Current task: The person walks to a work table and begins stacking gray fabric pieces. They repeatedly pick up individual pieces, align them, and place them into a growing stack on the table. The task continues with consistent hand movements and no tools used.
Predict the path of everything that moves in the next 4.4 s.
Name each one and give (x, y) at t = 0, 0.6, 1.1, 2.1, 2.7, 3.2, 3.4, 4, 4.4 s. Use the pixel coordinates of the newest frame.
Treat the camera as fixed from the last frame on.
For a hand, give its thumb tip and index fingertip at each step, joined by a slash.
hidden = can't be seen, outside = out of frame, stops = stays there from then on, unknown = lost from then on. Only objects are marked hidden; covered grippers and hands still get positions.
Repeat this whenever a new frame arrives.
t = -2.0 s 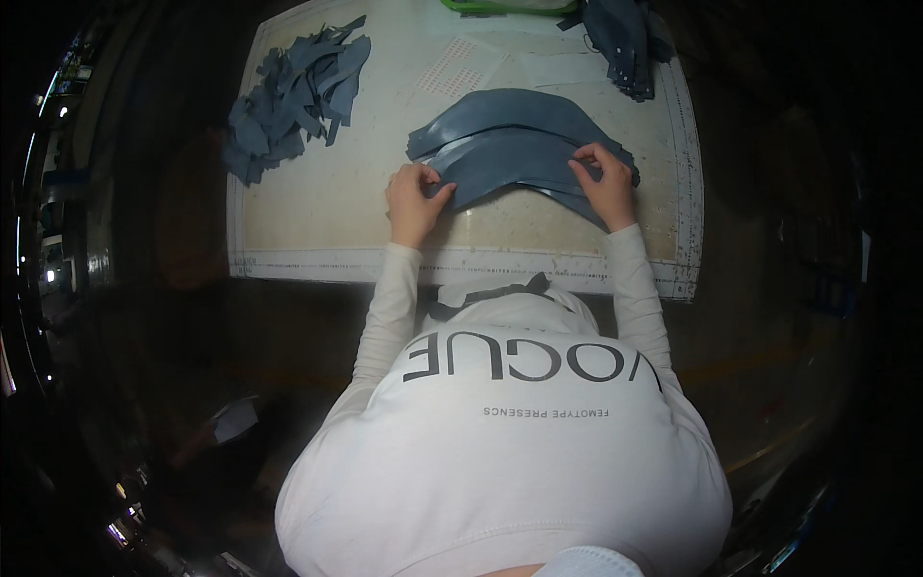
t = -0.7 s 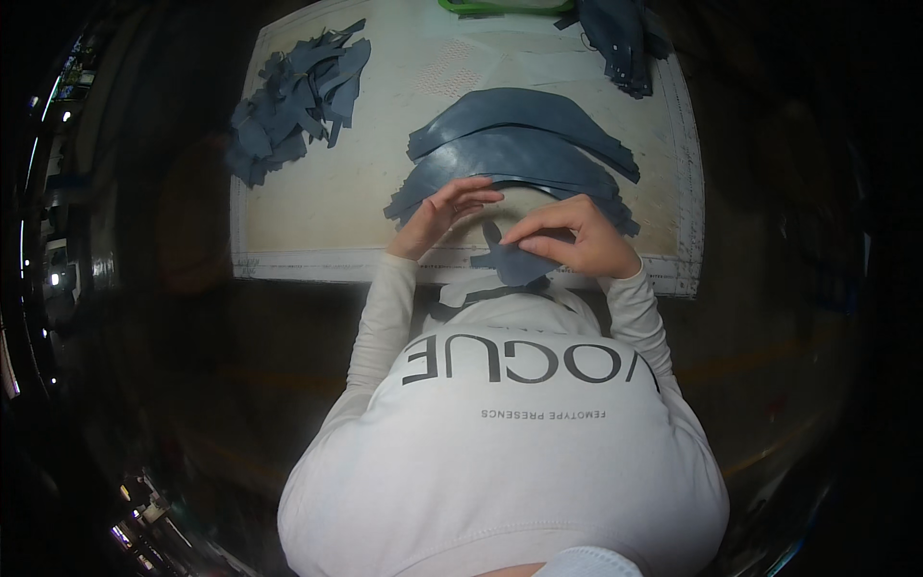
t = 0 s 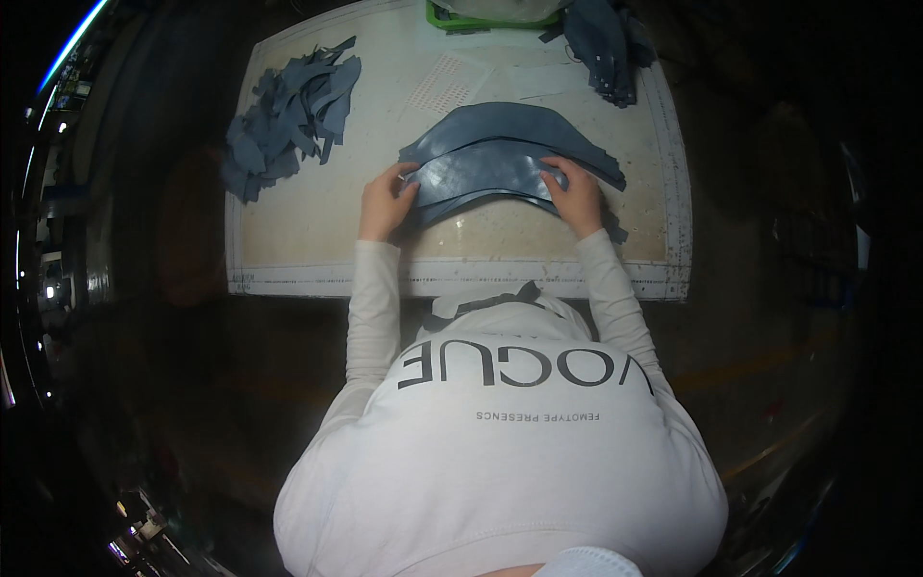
curved gray fabric piece: (487, 173) (486, 161) (501, 122) (505, 121) (505, 121) (505, 121) (505, 121) (505, 121) hidden
curved gray fabric piece: hidden hidden (505, 170) (495, 180) (480, 255) (486, 176) (484, 177) (514, 171) (498, 121)
left hand: (415, 184)/(413, 166) (418, 167)/(410, 162) (435, 127)/(430, 112) (437, 195)/(425, 174) (422, 270)/(414, 262) (416, 194)/(410, 181) (414, 197)/(406, 183) (456, 192)/(441, 189) (417, 125)/(412, 121)
right hand: (542, 174)/(546, 160) (541, 167)/(551, 157) (565, 126)/(566, 118) (548, 201)/(554, 192) (534, 250)/(533, 240) (541, 171)/(541, 161) (533, 178)/(543, 165) (570, 170)/(578, 166) (562, 124)/(566, 119)

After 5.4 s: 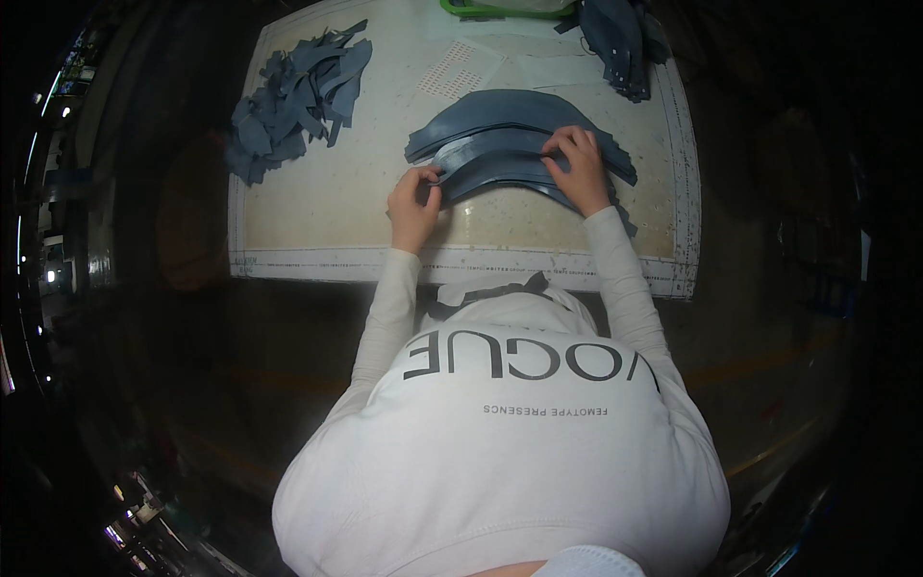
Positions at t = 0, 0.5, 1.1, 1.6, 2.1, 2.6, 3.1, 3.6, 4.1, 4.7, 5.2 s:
curved gray fabric piece: (496, 164) (510, 212) (516, 158) (529, 161) (529, 130) (522, 110) stops
curved gray fabric piece: hidden hidden hidden hidden hidden (512, 154) (512, 154) (511, 163) (508, 195) (508, 157) (522, 158)
left hand: (436, 186)/(433, 178) (449, 213)/(446, 205) (444, 153)/(442, 147) (472, 184)/(458, 166) (452, 150)/(442, 143) (427, 119)/(417, 114) (450, 184)/(434, 167) (447, 183)/(438, 168) (442, 210)/(436, 207) (435, 175)/(430, 171) (456, 185)/(439, 172)
right hand: (545, 162)/(549, 148) (571, 216)/(572, 208) (567, 164)/(572, 152) (586, 175)/(599, 173) (598, 142)/(604, 136) (589, 125)/(595, 114) (561, 160)/(566, 146) (572, 183)/(579, 175) (573, 199)/(581, 197) (568, 157)/(575, 151) (584, 160)/(593, 159)

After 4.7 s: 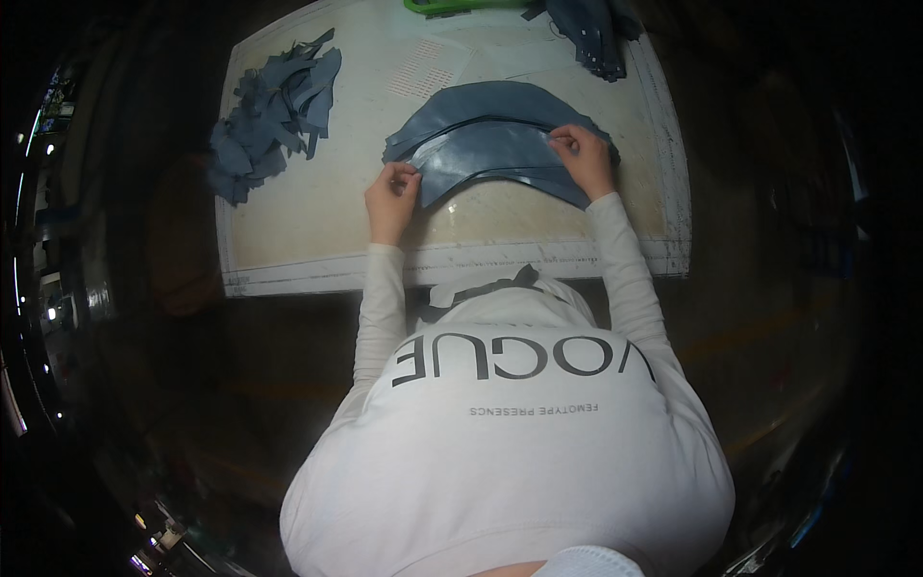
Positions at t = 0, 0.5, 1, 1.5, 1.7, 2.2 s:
curved gray fabric piece: (487, 150) (502, 150) (501, 132) (483, 101) stops
left hand: (416, 175)/(411, 172) (438, 184)/(419, 172) (424, 155)/(415, 154) (401, 155)/(398, 154) (423, 181)/(408, 169) (437, 181)/(419, 163)
right hand: (548, 143)/(555, 137) (565, 145)/(574, 143) (576, 130)/(578, 126) (562, 101)/(565, 92) (542, 140)/(546, 129) (550, 159)/(556, 149)

